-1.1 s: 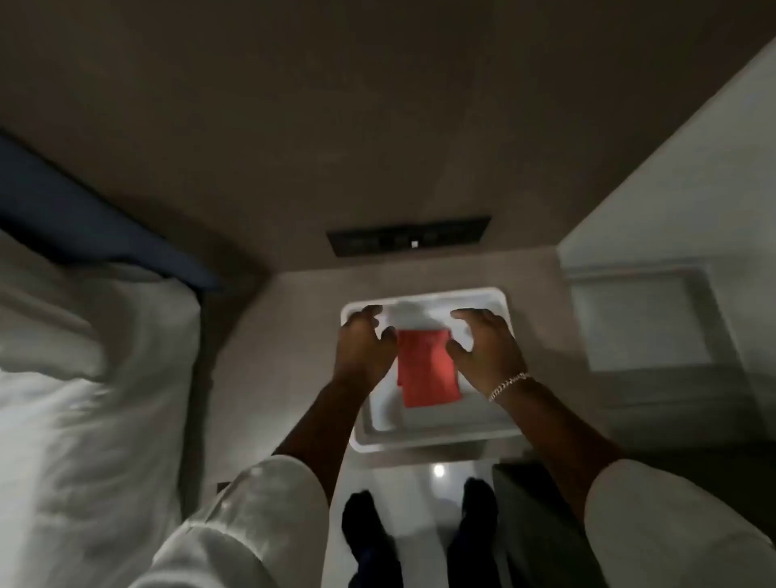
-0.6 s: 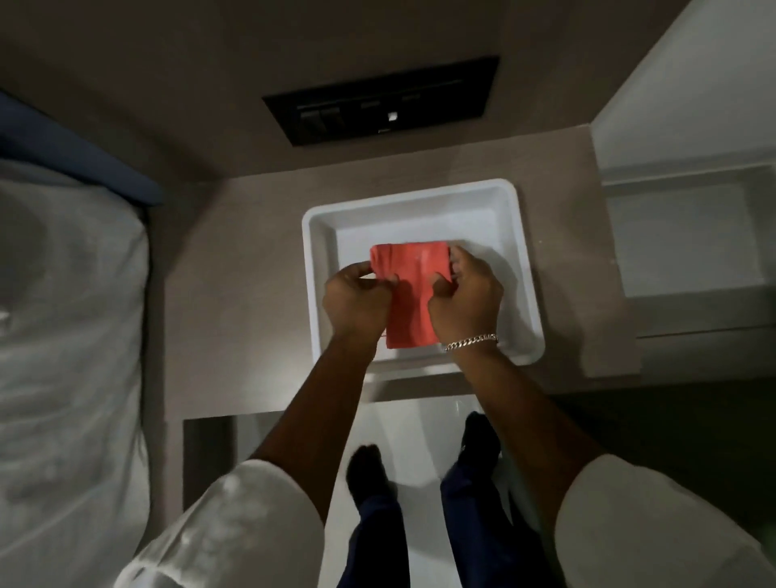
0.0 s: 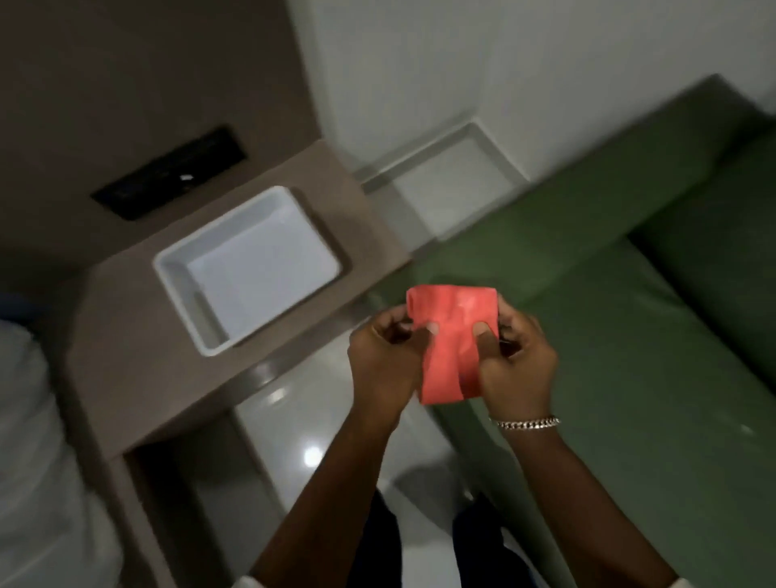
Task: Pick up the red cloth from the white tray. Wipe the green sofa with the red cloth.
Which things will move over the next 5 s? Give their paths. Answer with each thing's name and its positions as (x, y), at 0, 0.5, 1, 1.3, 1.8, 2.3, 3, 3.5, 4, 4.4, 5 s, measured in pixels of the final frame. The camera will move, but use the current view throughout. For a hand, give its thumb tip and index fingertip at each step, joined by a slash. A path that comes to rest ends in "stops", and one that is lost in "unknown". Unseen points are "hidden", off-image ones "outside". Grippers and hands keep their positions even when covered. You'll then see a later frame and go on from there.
folded red cloth: (452, 342) (714, 483) (764, 446) (764, 453) outside outside outside outside outside outside outside
left hand: (431, 328)/(425, 310) (701, 471)/(679, 440) (637, 412)/(633, 368) (638, 413)/(636, 369) (729, 517)/(719, 462) outside outside outside outside outside outside
right hand: (478, 330)/(483, 303) (750, 489)/(760, 469) (732, 428)/(750, 408) (731, 433)/(757, 415) outside outside outside outside outside outside outside

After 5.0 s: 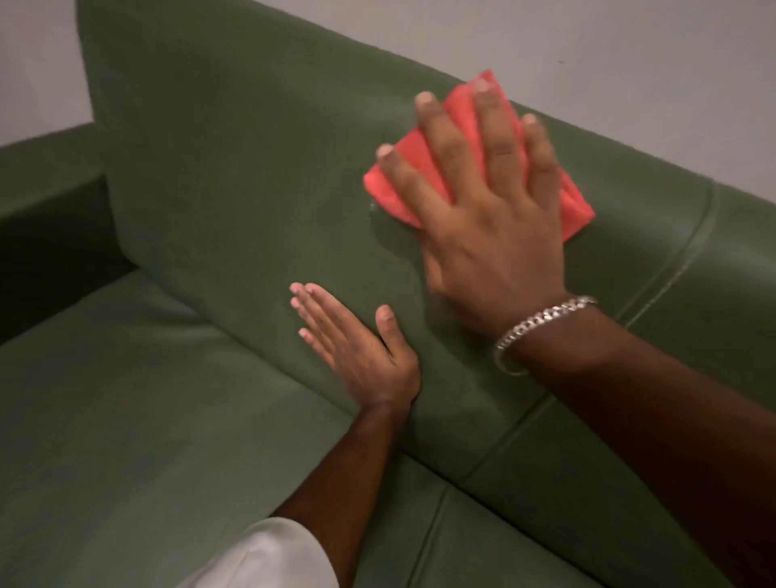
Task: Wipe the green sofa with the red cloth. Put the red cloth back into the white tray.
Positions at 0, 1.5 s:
folded red cloth: (478, 170) outside
left hand: (375, 302)/(312, 286) outside
right hand: (434, 223)/(405, 149) outside

